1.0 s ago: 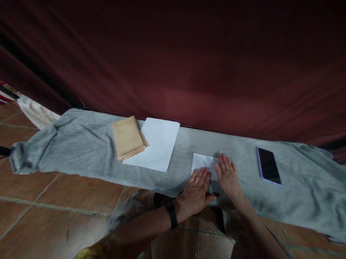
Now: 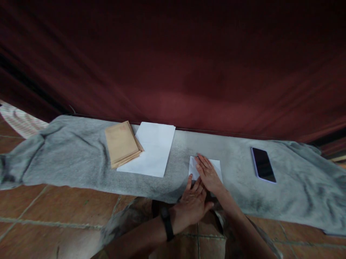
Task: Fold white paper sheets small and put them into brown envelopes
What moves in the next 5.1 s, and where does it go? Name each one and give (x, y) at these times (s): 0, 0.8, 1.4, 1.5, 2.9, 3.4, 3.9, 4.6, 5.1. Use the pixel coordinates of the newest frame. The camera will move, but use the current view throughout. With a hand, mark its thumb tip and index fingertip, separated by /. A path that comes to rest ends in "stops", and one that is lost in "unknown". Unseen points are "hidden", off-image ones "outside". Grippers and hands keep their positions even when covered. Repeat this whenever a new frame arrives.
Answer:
left hand: (214, 204)/(210, 184) (202, 173)/(196, 158) (205, 174)/(197, 159) (205, 174)/(197, 159) (204, 175)/(195, 160) (200, 174)/(191, 159) (206, 179)/(203, 163) (202, 179)/(205, 166) (205, 182)/(201, 165)
right hand: (197, 167)/(194, 158) (208, 176)/(206, 164) (215, 177)/(218, 163) (216, 176)/(220, 162) (212, 177)/(215, 164) (218, 175)/(218, 162) (218, 174)/(219, 163) (204, 176)/(205, 163) (209, 177)/(211, 163)

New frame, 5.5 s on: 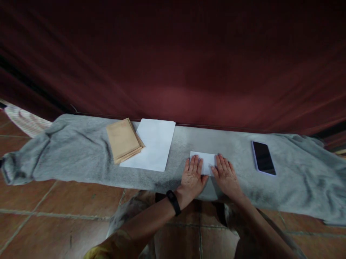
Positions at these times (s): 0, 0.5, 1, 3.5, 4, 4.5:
folded white paper sheet: (204, 163) (206, 164) (205, 163) (211, 173) stops
brown envelope: (123, 139) (123, 139) (123, 139) (193, 145) (197, 150) (202, 154)
left hand: (207, 176)/(201, 160) (208, 176)/(202, 161) (206, 176)/(202, 162) (201, 160)/(196, 157) (208, 165)/(204, 166) (206, 173)/(213, 149)
right hand: (213, 170)/(216, 157) (220, 167)/(223, 156) (208, 170)/(205, 158) (208, 159)/(203, 156) (216, 158)/(211, 157) (223, 159)/(219, 153)

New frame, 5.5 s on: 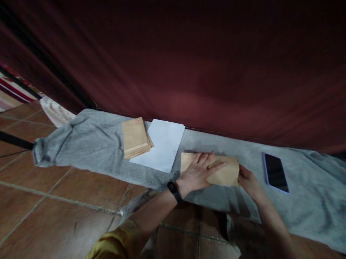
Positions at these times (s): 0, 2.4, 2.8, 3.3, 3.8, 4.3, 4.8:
folded white paper sheet: (218, 180) (218, 180) (214, 172) (213, 172) (235, 159) (225, 165) (226, 165)
brown envelope: (210, 169) (207, 173) (185, 161) (184, 162) (184, 161) (185, 160) (197, 162)
left hand: (212, 183)/(225, 162) (207, 185)/(226, 170) (189, 172)/(197, 150) (185, 176)/(194, 152) (186, 175)/(193, 151) (186, 172)/(194, 148) (199, 176)/(210, 153)
right hand: (230, 171)/(227, 166) (231, 170)/(227, 169) (225, 170)/(229, 171) (223, 173)/(225, 172) (249, 162)/(247, 165) (239, 165)/(238, 171) (223, 167)/(219, 170)

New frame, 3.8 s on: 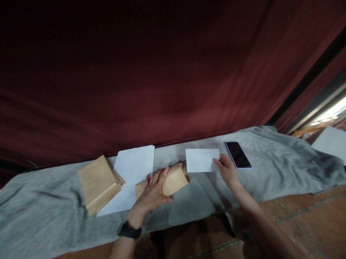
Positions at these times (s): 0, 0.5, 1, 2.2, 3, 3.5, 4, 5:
folded white paper sheet: (203, 160) (197, 171) (198, 170) hidden hidden hidden hidden hidden
brown envelope: (162, 183) (162, 182) (174, 180) (189, 160) (185, 161) (189, 165) stops
left hand: (169, 198)/(167, 169) (168, 195)/(167, 166) (181, 192)/(181, 165) (174, 171)/(166, 165) (188, 175)/(185, 172) (189, 183)/(182, 166) (191, 187)/(193, 177) (194, 191)/(200, 183)
right hand: (214, 159)/(215, 161) (208, 165)/(211, 170) (197, 173)/(197, 176) (208, 167)/(206, 166) (203, 172)/(203, 173) (200, 182)/(202, 184) (202, 183)/(204, 189) (203, 179)/(197, 174)

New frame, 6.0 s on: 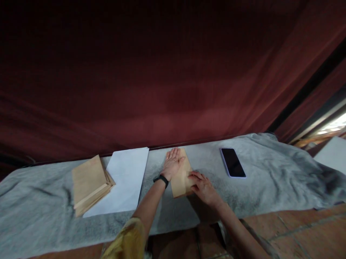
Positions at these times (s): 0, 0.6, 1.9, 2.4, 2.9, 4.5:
left hand: (183, 158)/(181, 150) (188, 177)/(189, 166) (185, 195)/(192, 191) (181, 197)/(192, 192) (180, 194)/(186, 193) (187, 169)/(188, 160)
right hand: (196, 187)/(188, 179) (199, 178)/(191, 174) (179, 161)/(178, 152) (186, 178)/(183, 167) (189, 193)/(184, 182) (183, 195)/(183, 182)

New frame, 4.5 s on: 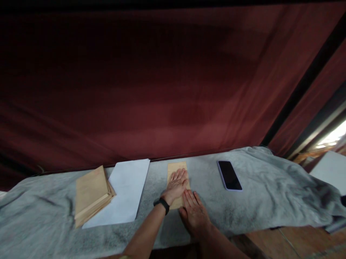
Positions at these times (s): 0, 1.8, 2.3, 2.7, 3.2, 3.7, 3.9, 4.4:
left hand: (186, 181)/(187, 172) (176, 203)/(174, 194) (186, 191)/(187, 180) (188, 171)/(189, 163) (191, 185)/(191, 174) (193, 199)/(194, 187) (196, 210)/(197, 198) (202, 233)/(199, 205)
right hand: (181, 208)/(181, 194) (185, 206)/(180, 195) (181, 219)/(180, 201) (184, 215)/(178, 200) (190, 202)/(186, 204) (193, 184)/(187, 184) (189, 187)/(184, 185) (185, 184)/(185, 174)

